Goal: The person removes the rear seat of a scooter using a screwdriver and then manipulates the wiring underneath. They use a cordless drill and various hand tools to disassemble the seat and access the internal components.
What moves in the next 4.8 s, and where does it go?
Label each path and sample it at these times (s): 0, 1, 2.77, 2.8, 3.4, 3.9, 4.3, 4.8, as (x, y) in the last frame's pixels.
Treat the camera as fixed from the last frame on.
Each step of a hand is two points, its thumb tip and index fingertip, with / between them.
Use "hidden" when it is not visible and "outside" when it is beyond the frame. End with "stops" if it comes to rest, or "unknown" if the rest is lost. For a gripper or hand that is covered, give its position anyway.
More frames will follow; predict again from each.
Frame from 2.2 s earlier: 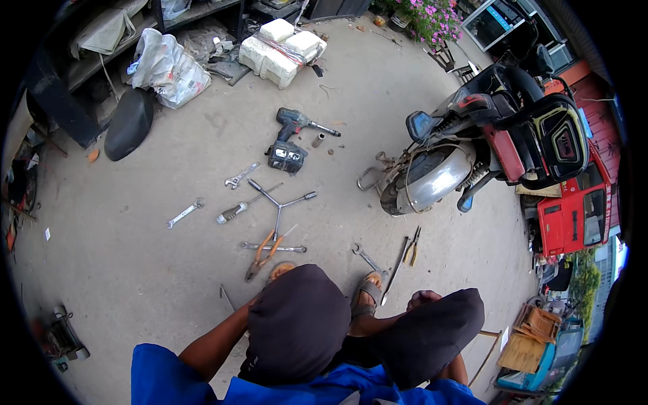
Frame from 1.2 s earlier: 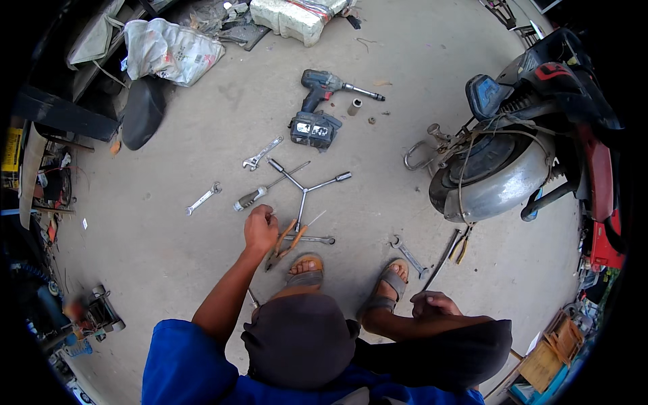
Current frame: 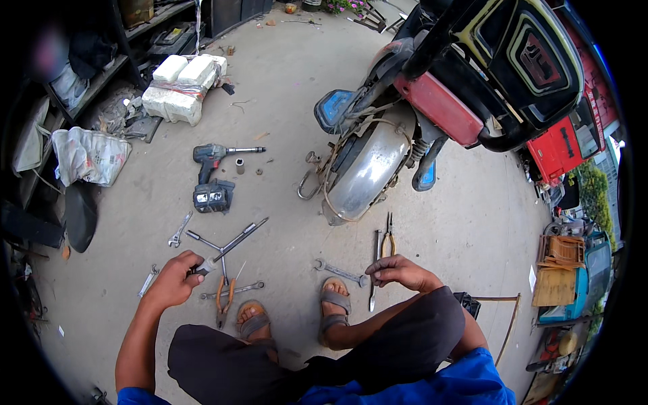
gray-handled screwdriver: (216, 259) (406, 207) (427, 162) (426, 162) (427, 158) (448, 160) (427, 197) (436, 233)
left hand: (201, 282)/(201, 271) (387, 222)/(389, 220) (398, 203)/(405, 203) (398, 202)/(405, 202) (399, 201)/(406, 203) (413, 219)/(419, 222) (427, 228)/(434, 227) (432, 265)/(430, 264)
right hand: (374, 275)/(365, 273) (420, 181)/(417, 191) (433, 145)/(429, 148) (432, 145)/(429, 147) (433, 142)/(429, 144) (433, 159)/(430, 168) (421, 177)/(423, 189) (432, 219)/(437, 232)

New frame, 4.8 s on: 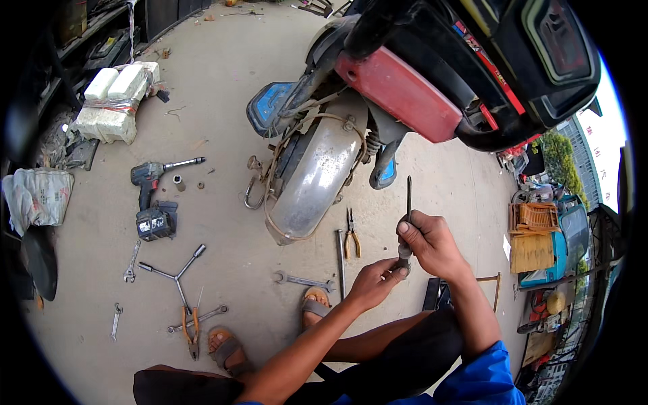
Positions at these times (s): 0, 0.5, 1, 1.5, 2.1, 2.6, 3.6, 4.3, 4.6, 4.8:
gray-handled screwdriver: (406, 239) (397, 248) (370, 277) hidden hidden hidden hidden hidden hidden hidden
black rectangular rear seat cushion: (450, 62) (450, 62) (450, 62) (450, 62) (450, 62) (446, 54) (466, 61) (460, 62) (467, 59) (468, 56)
left hand: (405, 270)/(402, 266) (387, 283)/(379, 274) (347, 176)/(322, 161) (356, 81)/(346, 20) (340, 65)/(338, 16) (334, 60)/(314, 13) (345, 53)/(329, 5) (335, 53)/(331, 11) (329, 50)/(319, 15) (328, 48)/(318, 13)
right hand: (400, 226)/(407, 238) (410, 229)/(407, 243) (365, 259)/(369, 263) (426, 124)/(414, 126) (421, 51)/(413, 46) (444, 94)/(429, 59) (444, 93)/(443, 61) (436, 96)/(454, 63) (441, 94)/(462, 62) (441, 84)/(465, 53)

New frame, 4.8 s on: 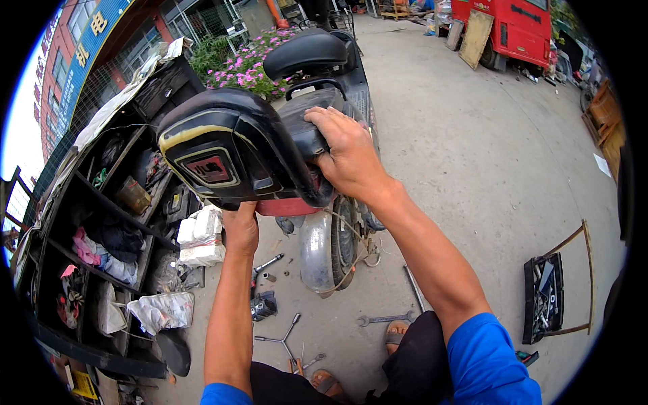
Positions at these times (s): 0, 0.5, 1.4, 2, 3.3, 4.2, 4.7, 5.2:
black rectangular rear seat cushion: (306, 122) (315, 118) (326, 122) (309, 124) (301, 132) (300, 125) stops
left hand: (252, 189)/(240, 168) (249, 188)/(242, 167) (215, 201)/(223, 169) (228, 148)/(245, 140) (256, 195)/(243, 147) (244, 177)/(230, 134) (252, 177)/(240, 140) (259, 175)/(242, 131)
right hand: (322, 148)/(311, 115) (321, 147)/(314, 116) (314, 144)/(311, 111) (348, 106)/(345, 99) (340, 109)/(340, 97) (337, 107)/(338, 97) stops

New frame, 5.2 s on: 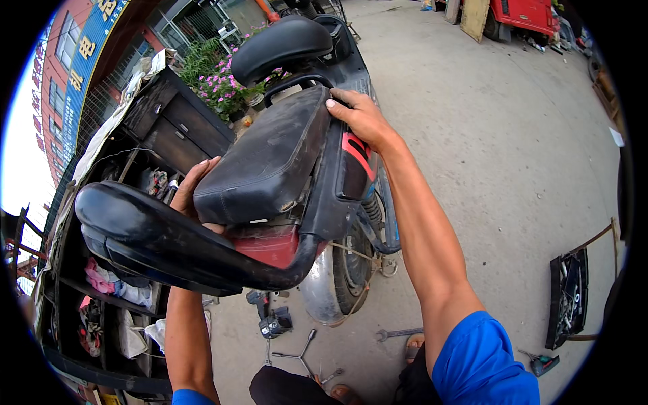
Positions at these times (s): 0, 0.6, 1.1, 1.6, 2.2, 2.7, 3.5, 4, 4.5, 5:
black rectangular rear seat cushion: (266, 157) (294, 174) (300, 218) (353, 298) (362, 306) (402, 310) (412, 340) (301, 232) (311, 270) (319, 259)
left hand: (229, 225)/(208, 164) (201, 212)/(193, 147) (187, 189)/(187, 140) (213, 207)/(201, 152) (213, 200)/(208, 158) (219, 201)/(224, 158) (172, 211)/(207, 165) (171, 185)/(202, 161) (205, 200)/(207, 153) (189, 213)/(219, 164)
right hand: (328, 103)/(332, 92) (351, 98)/(346, 93) (342, 105)/(341, 96) (290, 132)/(307, 99) (288, 140)/(308, 100) (297, 148)/(299, 110) (273, 136)/(297, 105) (301, 106)/(305, 109) (305, 113)/(305, 121) (327, 92)/(314, 103)

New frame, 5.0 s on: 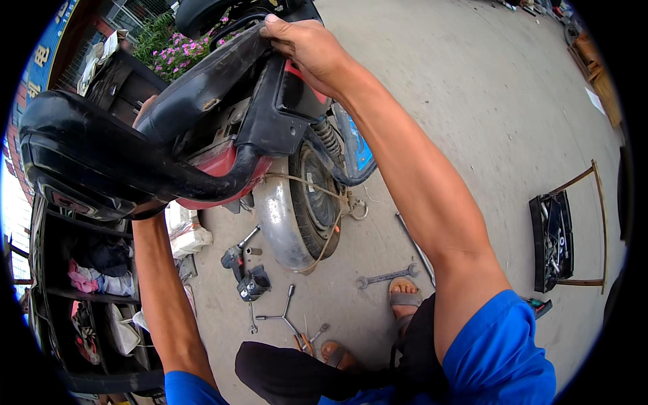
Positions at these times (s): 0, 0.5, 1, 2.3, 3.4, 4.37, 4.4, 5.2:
black rectangular rear seat cushion: (202, 84) (225, 25) (120, 83) (242, 334) (231, 355) stops
scooter wiring bundle with connectors: hidden (226, 78) (226, 78) (226, 78) (220, 74) (213, 72) stops
left hand: (133, 157)/(162, 106) (94, 140)/(126, 91) (75, 179)/(81, 155) (254, 340)/(240, 339) (139, 162)/(147, 157) (211, 67)/(223, 64) stops
right hand: (268, 19)/(258, 36) (259, 18)/(244, 31) (237, 30)/(235, 35) (261, 58)/(243, 34) (229, 45)/(224, 47) (220, 45)/(213, 50) (219, 45)/(212, 49) (216, 60)/(219, 63)

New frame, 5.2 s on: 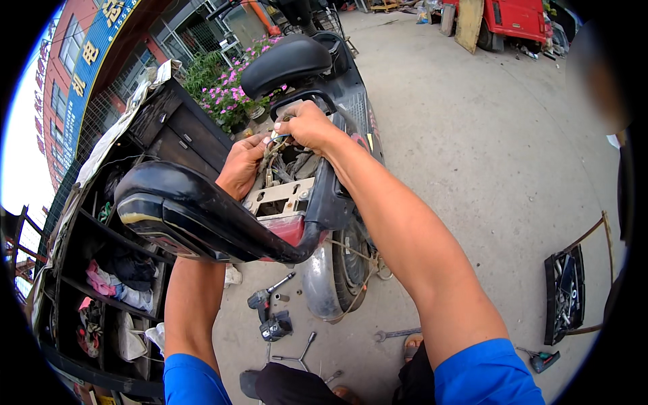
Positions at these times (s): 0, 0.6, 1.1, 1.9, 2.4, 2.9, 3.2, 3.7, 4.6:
right hand: (275, 126)/(278, 129) (280, 122)/(286, 130) (280, 121)/(288, 128) (271, 128)/(279, 133) (275, 127)/(282, 132) (278, 121)/(283, 124) (278, 122)/(286, 126) (272, 134)/(285, 139) (284, 109)/(290, 121)

